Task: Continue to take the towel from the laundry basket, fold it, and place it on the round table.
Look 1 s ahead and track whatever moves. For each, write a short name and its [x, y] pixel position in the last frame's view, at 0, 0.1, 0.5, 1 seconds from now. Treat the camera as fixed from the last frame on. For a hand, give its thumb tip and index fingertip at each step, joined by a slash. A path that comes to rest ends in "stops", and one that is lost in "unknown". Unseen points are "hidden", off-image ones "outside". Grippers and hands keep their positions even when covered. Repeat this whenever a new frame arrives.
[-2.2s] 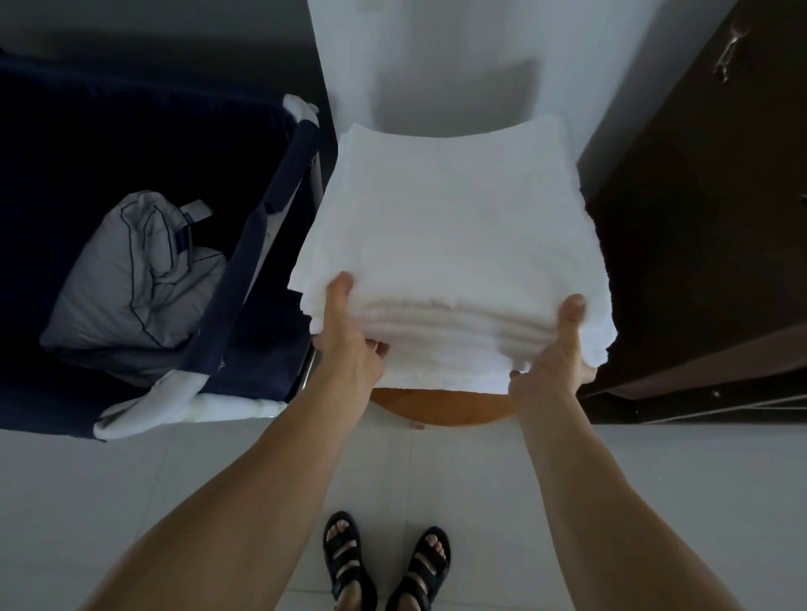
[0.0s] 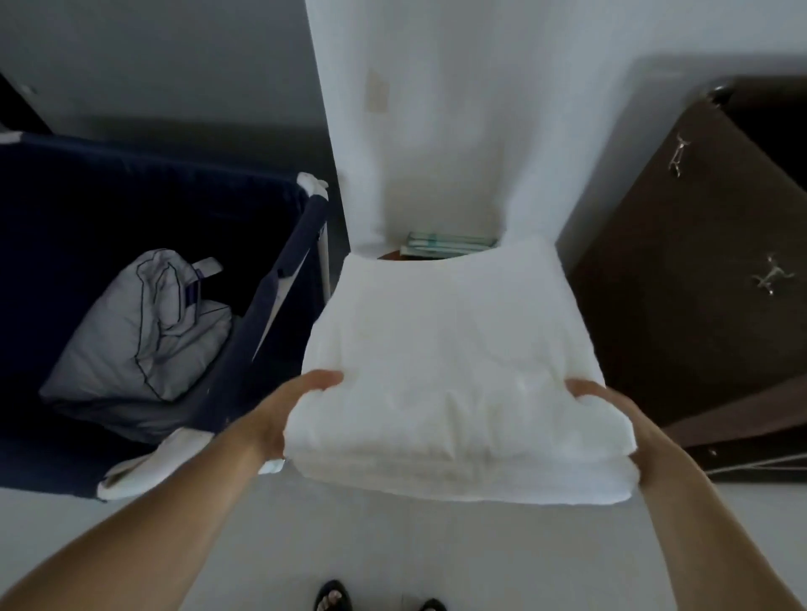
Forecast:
stack of folded white towels: [456, 372] [454, 386] [453, 387] [451, 397]
left hand: [351, 375]/[352, 388] [351, 414]/[356, 418] [345, 366]/[368, 384] [364, 371]/[366, 396]

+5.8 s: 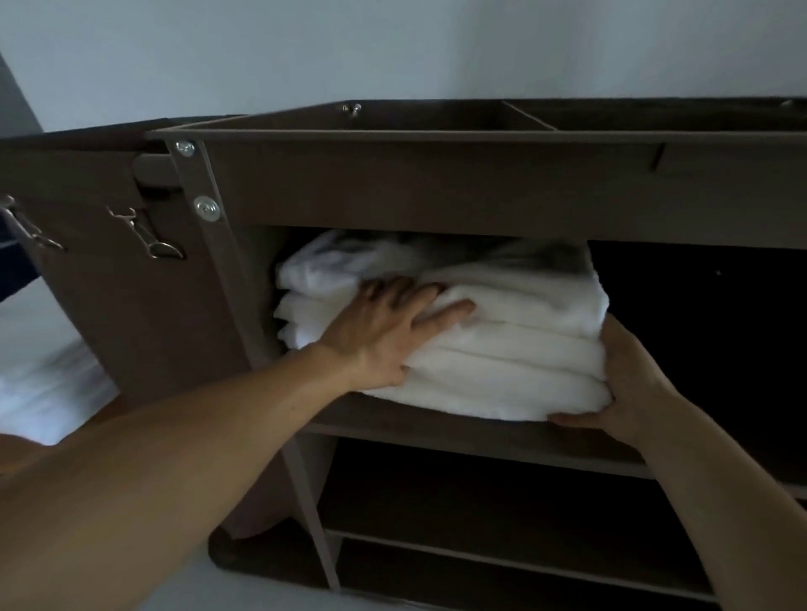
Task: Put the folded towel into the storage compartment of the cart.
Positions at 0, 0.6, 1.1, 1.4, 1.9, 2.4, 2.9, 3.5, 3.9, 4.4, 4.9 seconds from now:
stack of folded white towels: [460, 328] [447, 321] [439, 324] [449, 329] [409, 338] stops
stack of folded white towels: [44, 365] [44, 365] [44, 365] [44, 365] [44, 365] [44, 365] [44, 365] [59, 349] [87, 375] [72, 376] outside
left hand: [407, 367]/[470, 297] [362, 375]/[431, 305] [376, 399]/[427, 307] [462, 382]/[455, 284] [281, 559]/[330, 438] outside outside outside [23, 310]/[24, 330] [7, 296]/[27, 328] outside
right hand: [593, 307]/[575, 323] [560, 320]/[554, 336] unknown

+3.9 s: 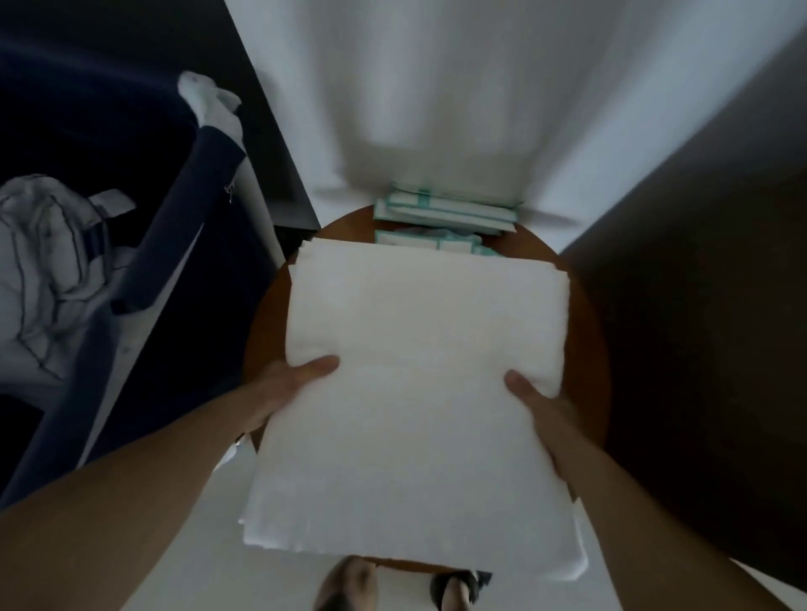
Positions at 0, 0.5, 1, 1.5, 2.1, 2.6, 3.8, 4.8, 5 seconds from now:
stack of folded white towels: [424, 397] [422, 412] [427, 542] outside outside outside outside outside outside
left hand: [346, 359]/[328, 366] [331, 355]/[337, 367] [352, 496]/[341, 474] outside unknown
right hand: [506, 373]/[515, 386] [510, 404]/[492, 413] outside outside unknown

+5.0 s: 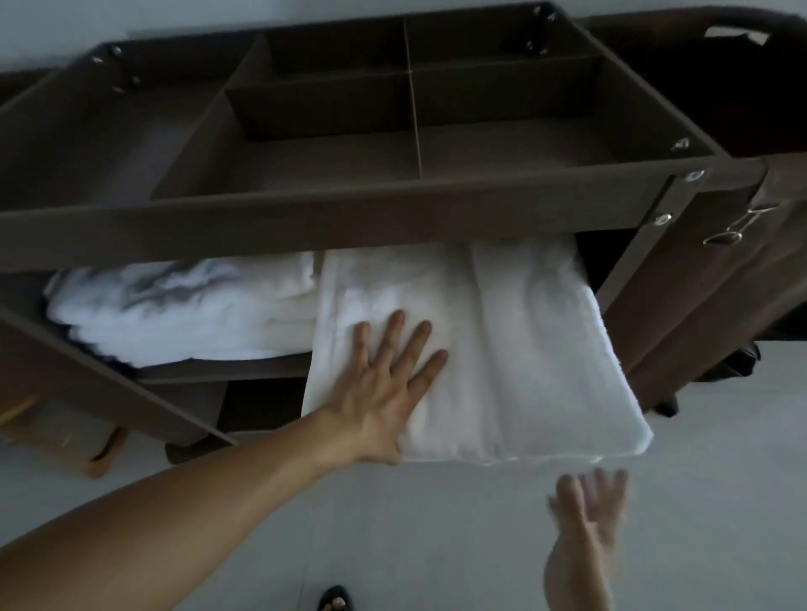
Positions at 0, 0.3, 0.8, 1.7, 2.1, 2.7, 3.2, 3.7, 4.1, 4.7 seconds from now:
stack of folded white towels: [187, 310] [187, 310] [187, 310] [187, 310] [187, 310] [187, 310] [187, 310] [189, 306] [192, 305] [190, 294]
stack of folded white towels: [469, 353] [477, 351] [476, 346] [480, 309] [476, 293] [472, 298] [467, 290] [453, 290] stops
left hand: [406, 443]/[441, 342] [410, 445]/[444, 348] [405, 456]/[442, 361] [394, 384]/[424, 333] [369, 287]/[411, 257] [357, 335]/[386, 296] [354, 319]/[383, 289] [341, 332]/[324, 248] [351, 332]/[331, 249] [306, 323]/[312, 291]

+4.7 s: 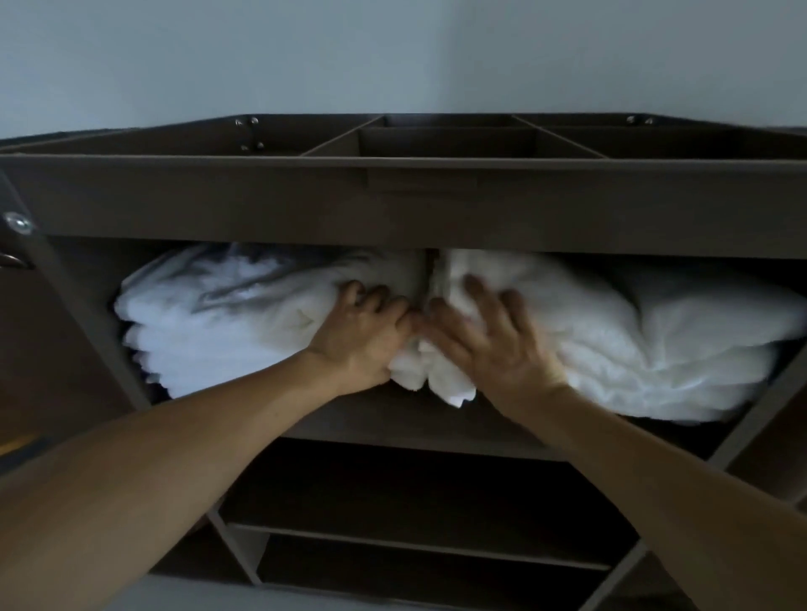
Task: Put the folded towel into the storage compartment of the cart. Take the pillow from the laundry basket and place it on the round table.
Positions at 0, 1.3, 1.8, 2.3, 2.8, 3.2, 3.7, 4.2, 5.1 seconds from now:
stack of folded white towels: [599, 334] [547, 348] [542, 346] [560, 348] [581, 353] [568, 373] [568, 373] [568, 373] hidden
left hand: [382, 371]/[397, 334] [537, 331]/[483, 291] [519, 292]/[466, 263] [518, 293]/[461, 271] [430, 286]/[394, 250] [435, 353]/[433, 308] outside outside outside
right hand: [462, 339]/[423, 302] [557, 332]/[582, 292] [591, 296]/[644, 263] [584, 292]/[619, 274] [481, 312]/[503, 277] [404, 374]/[439, 323] outside/[66, 408] outside outside

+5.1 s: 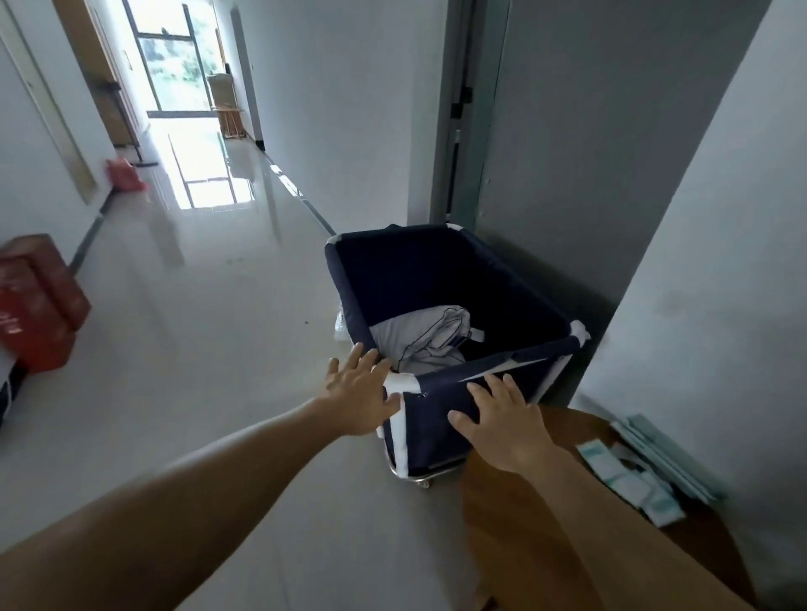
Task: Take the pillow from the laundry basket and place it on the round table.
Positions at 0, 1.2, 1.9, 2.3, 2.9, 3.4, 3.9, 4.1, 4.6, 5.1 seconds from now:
white pillow with dark piping: [420, 335] [420, 335] [422, 342] [421, 338] [408, 337] [408, 334] [404, 343] [404, 341] [413, 294] [443, 230]
plain white pillow: hidden [442, 322] [442, 322] [442, 322] [442, 322] [442, 322] [427, 361] [423, 363] [442, 286] [463, 260]
left hand: [398, 390]/[388, 355] [427, 308]/[425, 298] [450, 345]/[437, 322] [445, 333]/[433, 319] [415, 322]/[419, 318] [427, 336]/[423, 329] [423, 343]/[419, 341] [424, 336]/[419, 341] [426, 283]/[426, 282] [458, 216]/[463, 222]
right hand: [453, 407]/[469, 379] [437, 313]/[446, 322] [444, 353]/[452, 369] [426, 329]/[424, 333] [422, 335]/[425, 339] [415, 337]/[417, 336] [426, 372]/[421, 395] [426, 375]/[421, 396] [443, 310]/[444, 311] [489, 244]/[484, 252]

